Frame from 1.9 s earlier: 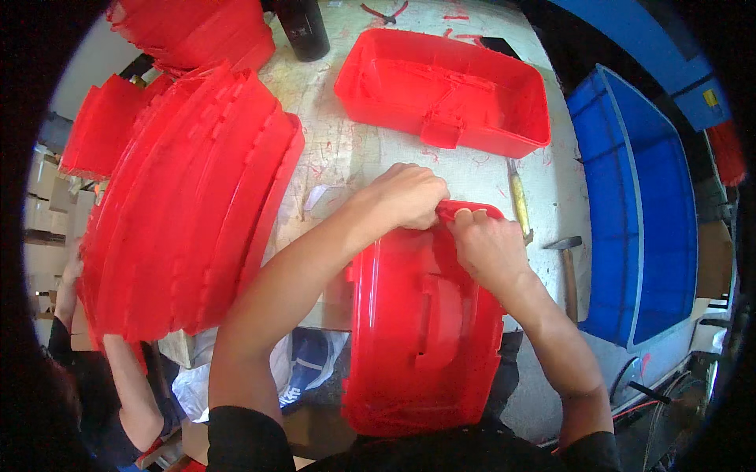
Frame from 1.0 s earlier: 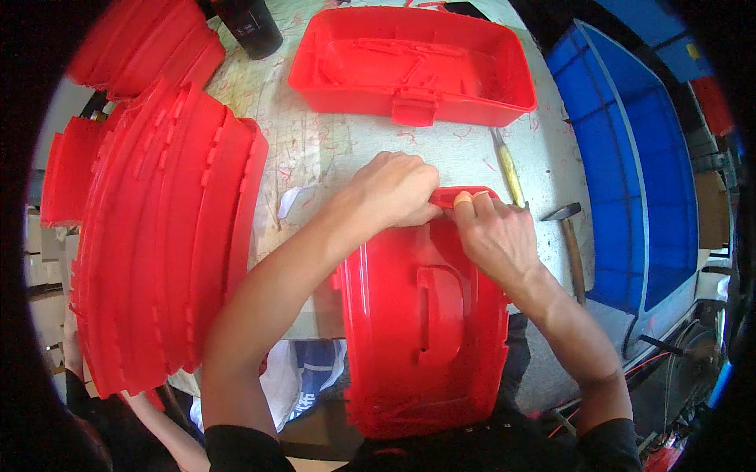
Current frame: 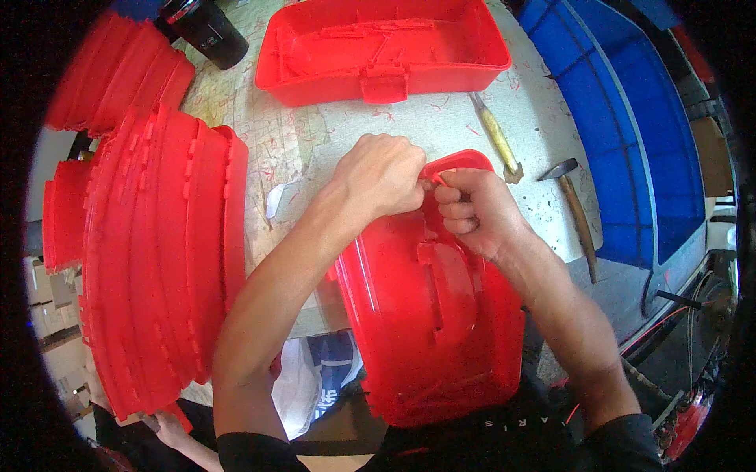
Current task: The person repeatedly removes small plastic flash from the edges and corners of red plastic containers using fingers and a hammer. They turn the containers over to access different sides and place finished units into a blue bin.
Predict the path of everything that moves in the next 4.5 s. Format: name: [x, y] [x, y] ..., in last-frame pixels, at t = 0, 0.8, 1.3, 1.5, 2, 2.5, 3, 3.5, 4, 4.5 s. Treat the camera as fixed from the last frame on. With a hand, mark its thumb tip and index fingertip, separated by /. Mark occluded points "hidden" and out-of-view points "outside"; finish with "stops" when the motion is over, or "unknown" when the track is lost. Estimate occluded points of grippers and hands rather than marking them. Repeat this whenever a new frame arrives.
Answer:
red plastic toolbox lid: [431, 297] [432, 300] [435, 295] [436, 295] [438, 291] [437, 294] [435, 295] [385, 279] [399, 210] [437, 213]
small red plastic strip: [437, 181] [439, 190] [439, 186] [441, 183] [439, 184] hidden hidden hidden [462, 310] [474, 308]
left hand: [410, 185]/[399, 177] [415, 184]/[410, 175] [419, 188]/[409, 180] [412, 190]/[408, 183] [411, 185]/[405, 179] [420, 187]/[408, 180] [417, 180]/[407, 149] [319, 398]/[249, 373] [262, 422]/[164, 373] [429, 358]/[348, 338]
right hand: [444, 180]/[440, 182] [448, 191]/[446, 197] [450, 186]/[445, 193] [453, 179]/[449, 181] [448, 177]/[446, 186] [465, 200]/[468, 194] [468, 168]/[472, 162] [500, 223]/[511, 226] [461, 313]/[457, 332] [476, 309]/[471, 330]

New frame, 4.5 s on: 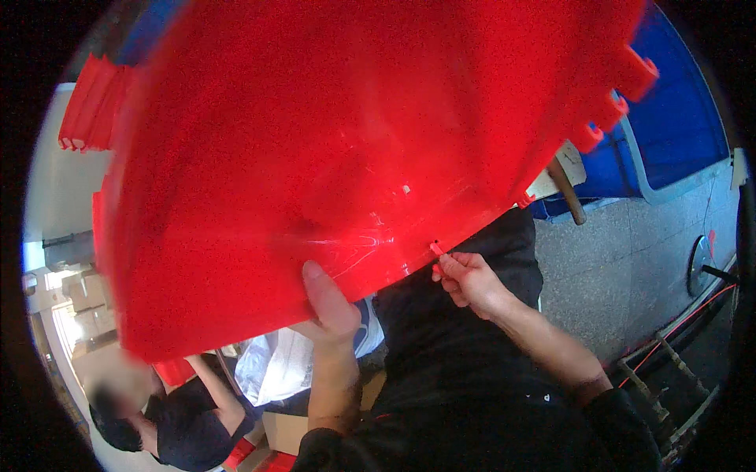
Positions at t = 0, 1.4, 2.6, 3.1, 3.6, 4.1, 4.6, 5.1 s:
red plastic toolbox lid: [348, 153] [396, 138] [423, 126] [490, 94] [502, 107] [513, 127] [461, 139] [394, 122]
wooden-handled hammer: [565, 189] [565, 189] [495, 311] [465, 238] [460, 250] [464, 243] [629, 292] [613, 243]
small red plastic strip: [438, 254] hidden [426, 263] [441, 259] [445, 264] [449, 269] [431, 270] [418, 273]
left hand: [314, 261]/[247, 233] [429, 228]/[452, 238] [426, 241]/[425, 236] [434, 235]/[443, 231] [436, 238]/[439, 232] [442, 238]/[442, 230] [417, 231]/[430, 235] [408, 234]/[414, 236]
right hand: [440, 254]/[436, 277] [437, 250]/[431, 258] [519, 338]/[518, 317] [492, 280]/[492, 247] [493, 283]/[489, 249] [491, 278]/[489, 251] [683, 261]/[676, 240] [490, 237]/[508, 210]

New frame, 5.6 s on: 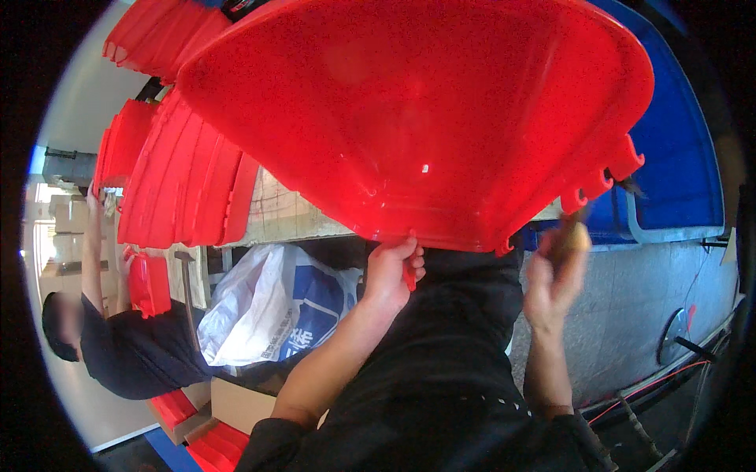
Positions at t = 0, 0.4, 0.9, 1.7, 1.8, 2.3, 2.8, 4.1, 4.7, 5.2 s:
red plastic toolbox lid: [419, 118] [432, 136] [443, 137] [453, 132] [452, 130] [421, 124] [337, 129] [361, 183] [392, 166] [396, 185]
wooden-handled hammer: [581, 218] [455, 273] [442, 248] [504, 334] [602, 343] [570, 238] [542, 182] stops
yellow-handled trimming knife: hidden hidden hidden hidden hidden hidden [463, 97] [463, 97] [502, 186] [483, 202]
small red plastic strip: [409, 269] [412, 271] [416, 267] [418, 266] [416, 265] [404, 265] [431, 267] hidden hidden hidden
left hand: [413, 237]/[415, 234] [415, 238]/[419, 233] [416, 236]/[420, 230] [418, 235]/[421, 229] [416, 233]/[422, 231] [402, 230]/[409, 236] [414, 300]/[407, 252] [378, 132]/[362, 122] [436, 114]/[422, 102] [412, 130]/[412, 113]
right hand: [532, 252]/[570, 217] [469, 314]/[480, 281] [465, 288]/[471, 256] [508, 344]/[510, 317] [577, 343]/[579, 311] [525, 239]/[542, 201] [471, 181]/[466, 151] [459, 64]/[466, 67] [499, 190]/[495, 188] [501, 201]/[494, 209]

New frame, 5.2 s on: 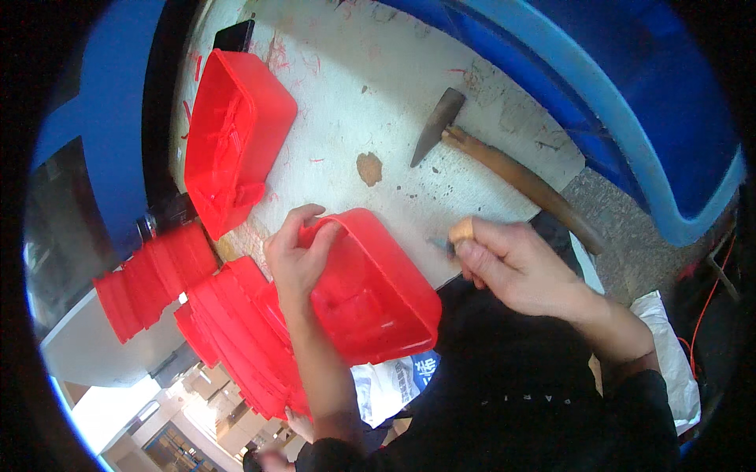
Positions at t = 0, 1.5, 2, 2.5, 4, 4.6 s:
red plastic toolbox lid: [364, 289] [382, 282] [390, 265] [398, 252] [386, 255] [383, 268]
yellow-handled trimming knife: [449, 244] [496, 314] [410, 213] [438, 231] [493, 234] [474, 227]
left hand: [332, 222]/[316, 209] [355, 207]/[333, 207] [350, 198]/[337, 198] [351, 189]/[342, 186] [284, 298]/[261, 294] [361, 210]/[327, 216]
right hand: [458, 251]/[461, 255] [473, 326]/[473, 326] [404, 225]/[417, 220] [429, 245]/[445, 241] [491, 245]/[490, 246] [467, 239]/[468, 254]

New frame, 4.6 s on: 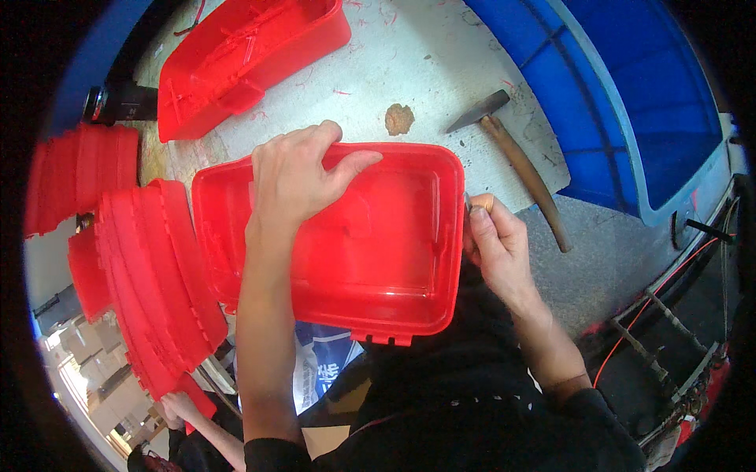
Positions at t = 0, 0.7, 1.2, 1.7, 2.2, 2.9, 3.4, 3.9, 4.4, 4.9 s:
red plastic toolbox lid: [331, 242] [336, 231] [327, 320] [335, 334] [335, 328] [303, 196] [278, 90] [293, 182] stops
yellow-handled trimming knife: [470, 208] [453, 346] [484, 221] [487, 250] [496, 333] [552, 175] [484, 158] stops
left hand: [372, 154]/[326, 150] [366, 152]/[331, 138] [326, 227]/[329, 211] [327, 243]/[334, 229] [328, 242]/[330, 230] [192, 174]/[183, 168] [225, 214]/[214, 188] [305, 341]/[307, 343] [314, 325]/[313, 324] [279, 422]/[278, 409]
right hand: [471, 211]/[464, 228] [462, 338]/[457, 331] [488, 231]/[491, 226] [490, 262]/[491, 260] [498, 340]/[501, 333] [543, 190]/[546, 176] [446, 142]/[459, 45] [470, 226]/[434, 193] [424, 313]/[405, 301] [300, 410]/[258, 404]

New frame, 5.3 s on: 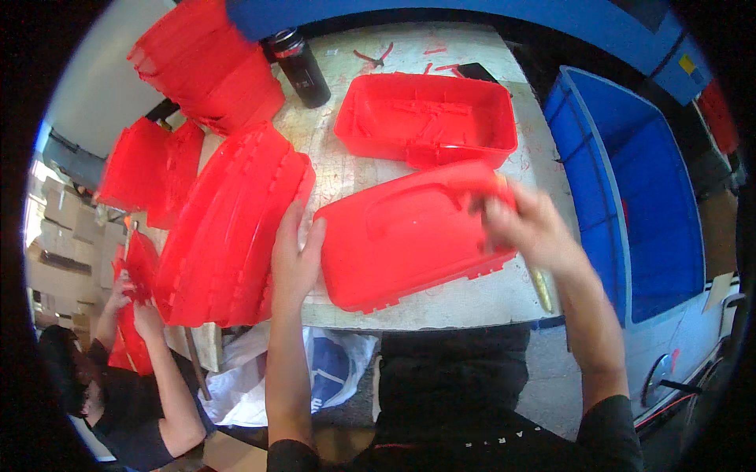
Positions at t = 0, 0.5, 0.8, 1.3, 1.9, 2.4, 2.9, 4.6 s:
red plastic toolbox lid: [416, 236] [431, 267] [430, 292] [424, 315] [417, 318] [424, 323] [420, 321] [429, 323]
red plastic carry handle: [482, 191] [420, 241] [423, 253] [432, 275] [426, 278] [430, 286] [422, 294] [411, 312]
left hand: [321, 223]/[305, 203] [367, 224]/[354, 205] [374, 240]/[367, 213] [378, 258]/[375, 228] [381, 257]/[380, 231] [387, 256]/[385, 231] [387, 256]/[388, 232] [397, 264]/[402, 238]
right hand: [465, 218]/[452, 215] [414, 252]/[424, 244] [425, 253]/[430, 252] [428, 282]/[428, 281] [422, 287]/[423, 285] [428, 293]/[428, 293] [419, 298]/[421, 300] [414, 327]/[423, 311]

